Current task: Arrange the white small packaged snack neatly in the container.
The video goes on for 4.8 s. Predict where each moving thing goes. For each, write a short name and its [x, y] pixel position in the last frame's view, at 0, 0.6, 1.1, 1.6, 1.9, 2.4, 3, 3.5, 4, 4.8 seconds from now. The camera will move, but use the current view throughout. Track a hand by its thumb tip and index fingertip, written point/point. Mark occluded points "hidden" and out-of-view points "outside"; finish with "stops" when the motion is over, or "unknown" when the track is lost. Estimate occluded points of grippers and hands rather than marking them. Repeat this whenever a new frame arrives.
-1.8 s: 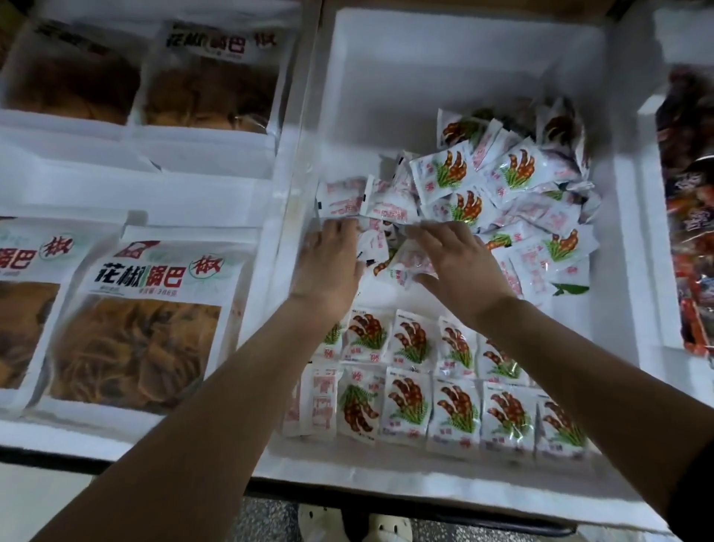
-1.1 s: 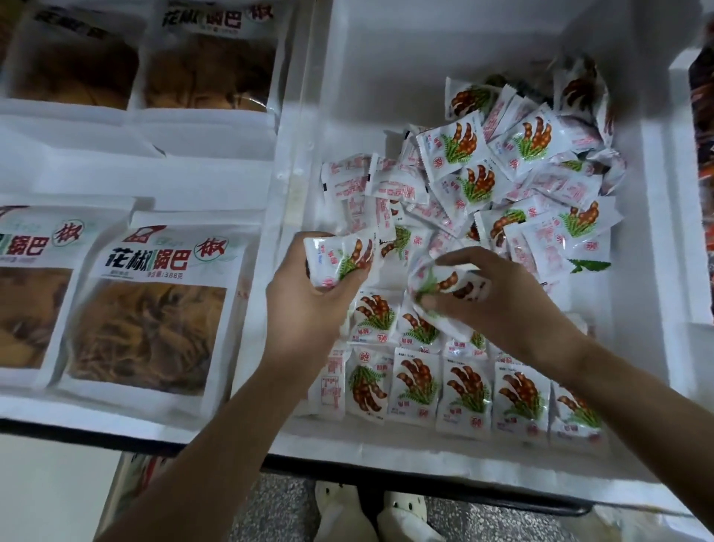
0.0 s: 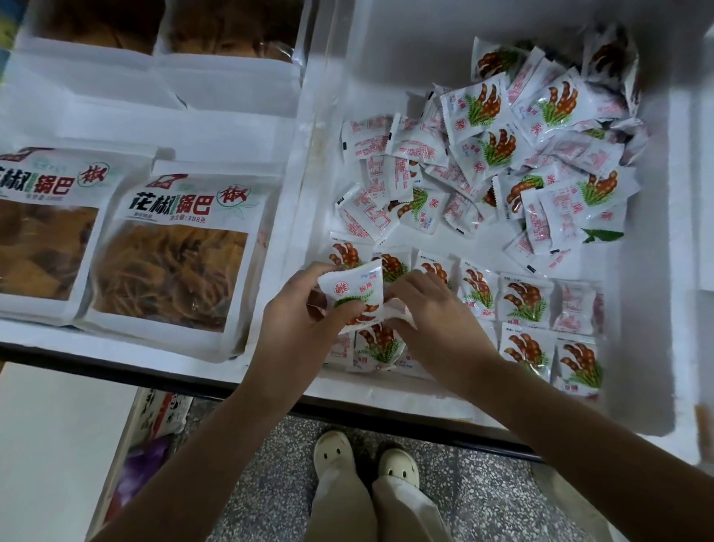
small white snack packet: [354, 297] [439, 342] [428, 352] stops
small white snack packet: hidden hidden hidden hidden [470, 189] [449, 196] [491, 261] [443, 283] [485, 303] [531, 364]
small white snack packet: hidden hidden hidden [551, 210] [557, 202] [585, 208] [509, 286] [486, 356] [483, 361] [483, 361]
left hand: [362, 299]/[356, 278] [410, 359]/[420, 311] [388, 359]/[383, 327] [482, 232]/[475, 190] [484, 225]/[462, 175] [457, 209]/[447, 180] [511, 258]/[505, 231] [460, 270]/[457, 263] [487, 310]/[489, 283] [501, 371]/[519, 339]
right hand: [390, 314]/[378, 294] [440, 324]/[437, 309] [430, 359]/[425, 327] [534, 229]/[569, 191] [534, 220]/[572, 184] [551, 225]/[599, 251] [519, 276]/[512, 264] [491, 325]/[485, 324] [532, 305]/[517, 308] [531, 346]/[534, 326]

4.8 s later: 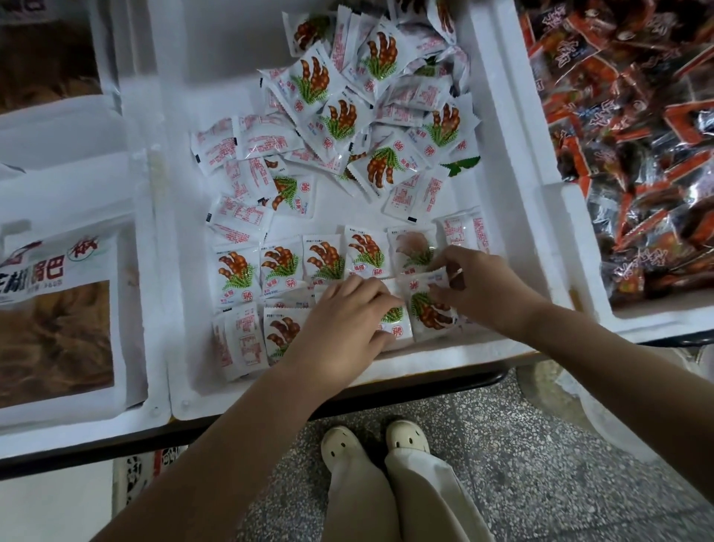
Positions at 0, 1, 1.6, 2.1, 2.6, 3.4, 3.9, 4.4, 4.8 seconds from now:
small white snack packet: [384, 165] [395, 157] [364, 136] [420, 186] [450, 232] [395, 237] [444, 205] [456, 220] [468, 225]
small white snack packet: [415, 193] [428, 174] [431, 165] [445, 225] [475, 279] [477, 298] [486, 301] stops
left hand: [402, 322]/[412, 287] [398, 173]/[376, 141] [374, 148]/[348, 125] [436, 184]/[423, 186] [472, 249]/[455, 231] [390, 245]/[406, 218] [460, 217]/[437, 168] [428, 265]/[430, 235] [430, 262]/[432, 229]
right hand: [427, 289]/[426, 270] [398, 197]/[440, 150] [427, 143]/[449, 164] [457, 255]/[452, 231] [475, 269]/[469, 225] [475, 272]/[458, 228] [437, 242]/[455, 213] [451, 222]/[449, 189] [488, 224]/[441, 185]

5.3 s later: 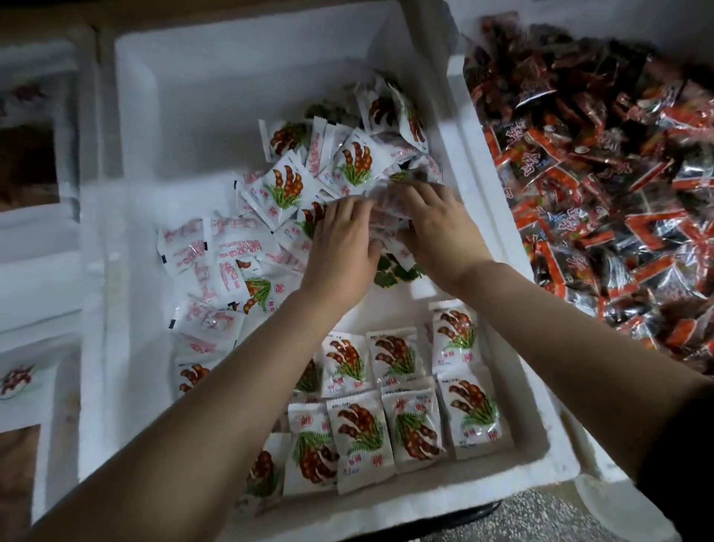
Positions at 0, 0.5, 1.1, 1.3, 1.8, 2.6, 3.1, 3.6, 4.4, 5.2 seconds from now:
small white snack packet: hidden hidden [333, 231] [324, 305] [344, 356] stops
small white snack packet: hidden [418, 177] [414, 306] [397, 345] [396, 356] [399, 350] stops
small white snack packet: hidden hidden hidden hidden [312, 258] [324, 251] [312, 249] [201, 294] [208, 380] [237, 378]
small white snack packet: hidden hidden hidden [413, 275] [413, 275] [401, 267] [396, 239] [307, 332] [294, 370] [294, 370]
left hand: [375, 237]/[370, 199] [378, 216]/[379, 174] [323, 193]/[321, 201] [319, 268]/[312, 273] [340, 333]/[326, 321] [323, 254]/[311, 216] [323, 252]/[300, 234] [209, 288]/[197, 274] [214, 387]/[212, 346] [218, 392]/[211, 353]
right hand: [397, 228]/[393, 181] [427, 192]/[428, 180] [407, 294]/[424, 299] [386, 332]/[398, 309] [393, 339]/[387, 291] [383, 280]/[386, 220] [388, 244]/[410, 223] [298, 304]/[295, 292] [210, 355]/[208, 337] [256, 319]/[243, 284]

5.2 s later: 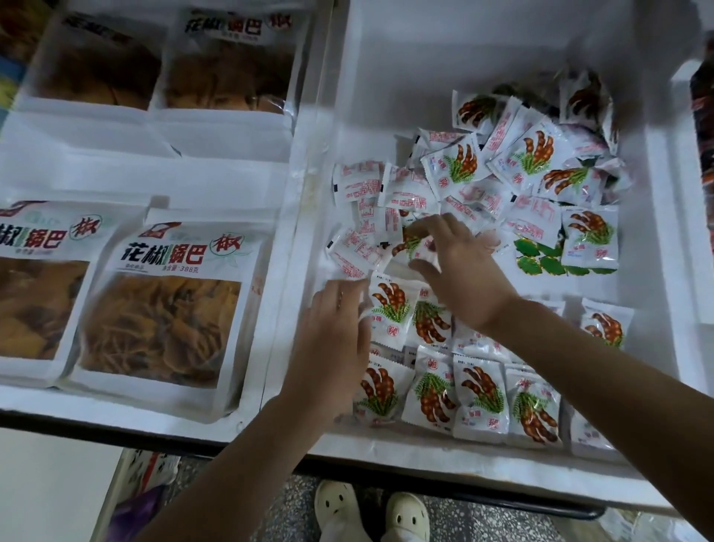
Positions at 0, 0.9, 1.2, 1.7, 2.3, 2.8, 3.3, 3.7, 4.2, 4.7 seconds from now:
small white snack packet: [359, 182] [379, 161] [348, 144] [274, 195] [289, 210] [298, 227] [280, 268] [296, 313] [322, 295] [273, 263]
small white snack packet: hidden [441, 162] [446, 187] [335, 298] stops
small white snack packet: hidden hidden [387, 217] [387, 217] [385, 213] [359, 305] [325, 333] [338, 289] [353, 345] [341, 370]
left hand: [369, 310]/[370, 276] [374, 166]/[368, 151] [348, 145]/[336, 127] [279, 200]/[272, 187] [296, 215]/[291, 199] [307, 224]/[303, 204] [291, 265]/[288, 238] [318, 262]/[322, 252] [345, 306]/[352, 277] [292, 271]/[288, 238]
right hand: [412, 260]/[409, 226] [441, 169]/[450, 145] [428, 197]/[441, 184] [333, 287]/[343, 256] [378, 231]/[403, 189] [353, 304]/[360, 280] [328, 336]/[337, 338] [344, 312]/[348, 322] [344, 344]/[348, 305] [343, 345]/[338, 348]

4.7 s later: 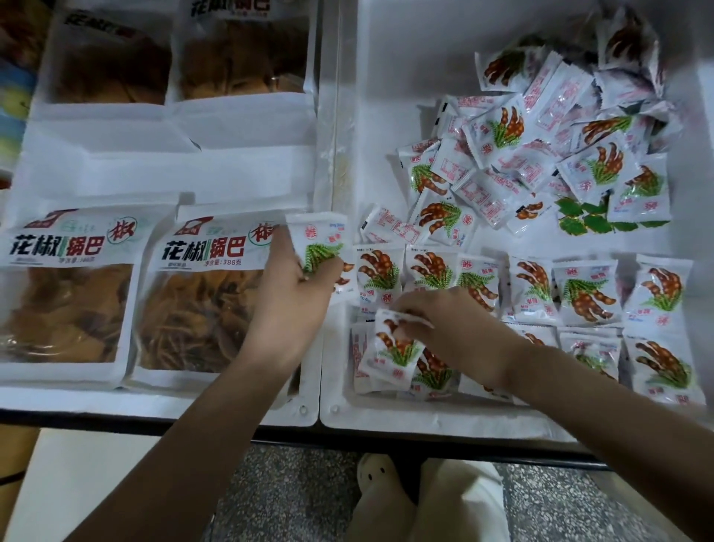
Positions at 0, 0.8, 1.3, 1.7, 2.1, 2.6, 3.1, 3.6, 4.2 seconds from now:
small white snack packet: [319, 248] [438, 322] [442, 363] [439, 358] stops
small white snack packet: [442, 219] [442, 219] [442, 219] [442, 219] [446, 217] [454, 195] [430, 253] [447, 292] [571, 327]
small white snack packet: [492, 197] [492, 197] [492, 197] [492, 197] [492, 197] [551, 166] [538, 296] [486, 365] [479, 369]
left hand: [338, 254]/[330, 221] [446, 321]/[440, 292] [379, 384]/[400, 343] [420, 307]/[427, 280] [455, 222]/[452, 176] [468, 198]/[458, 175] [456, 253]/[438, 223] [465, 280]/[466, 259] [619, 328]/[610, 269]
right hand: [392, 324]/[387, 327] [427, 348]/[426, 300] [432, 328]/[431, 327] [438, 322]/[429, 292] [475, 226]/[476, 171] [533, 171]/[541, 166] [533, 297]/[533, 268] [482, 337]/[464, 310] [581, 346]/[567, 306]

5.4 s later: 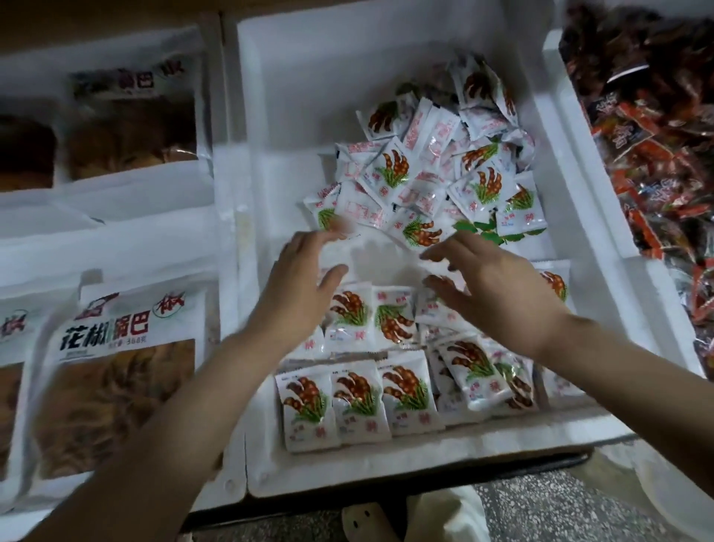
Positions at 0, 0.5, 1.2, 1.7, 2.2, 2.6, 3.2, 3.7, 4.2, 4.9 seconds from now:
small white snack packet: [327, 212] [336, 227] [368, 223] [442, 287] [471, 329] [466, 359] [459, 363] [551, 329] [576, 365] [561, 367]
small white snack packet: [421, 231] [418, 232] [435, 229] [526, 300] [525, 366] [515, 385] [515, 379] [521, 382] stops
left hand: [347, 262]/[341, 229] [341, 210]/[319, 204] [371, 209]/[368, 191] [449, 265]/[433, 243] [481, 293]/[485, 298] [478, 316]/[478, 316] [486, 346]/[476, 339] [537, 326]/[511, 301] [526, 380]/[515, 335] [522, 397]/[498, 366]
right hand: [429, 283]/[427, 258] [410, 201]/[421, 159] [447, 207]/[423, 218] [520, 312]/[529, 291] [508, 342]/[484, 327] [501, 388]/[492, 346] [505, 378]/[494, 325] [569, 329]/[583, 349] [572, 331]/[549, 331] [563, 384]/[541, 340]

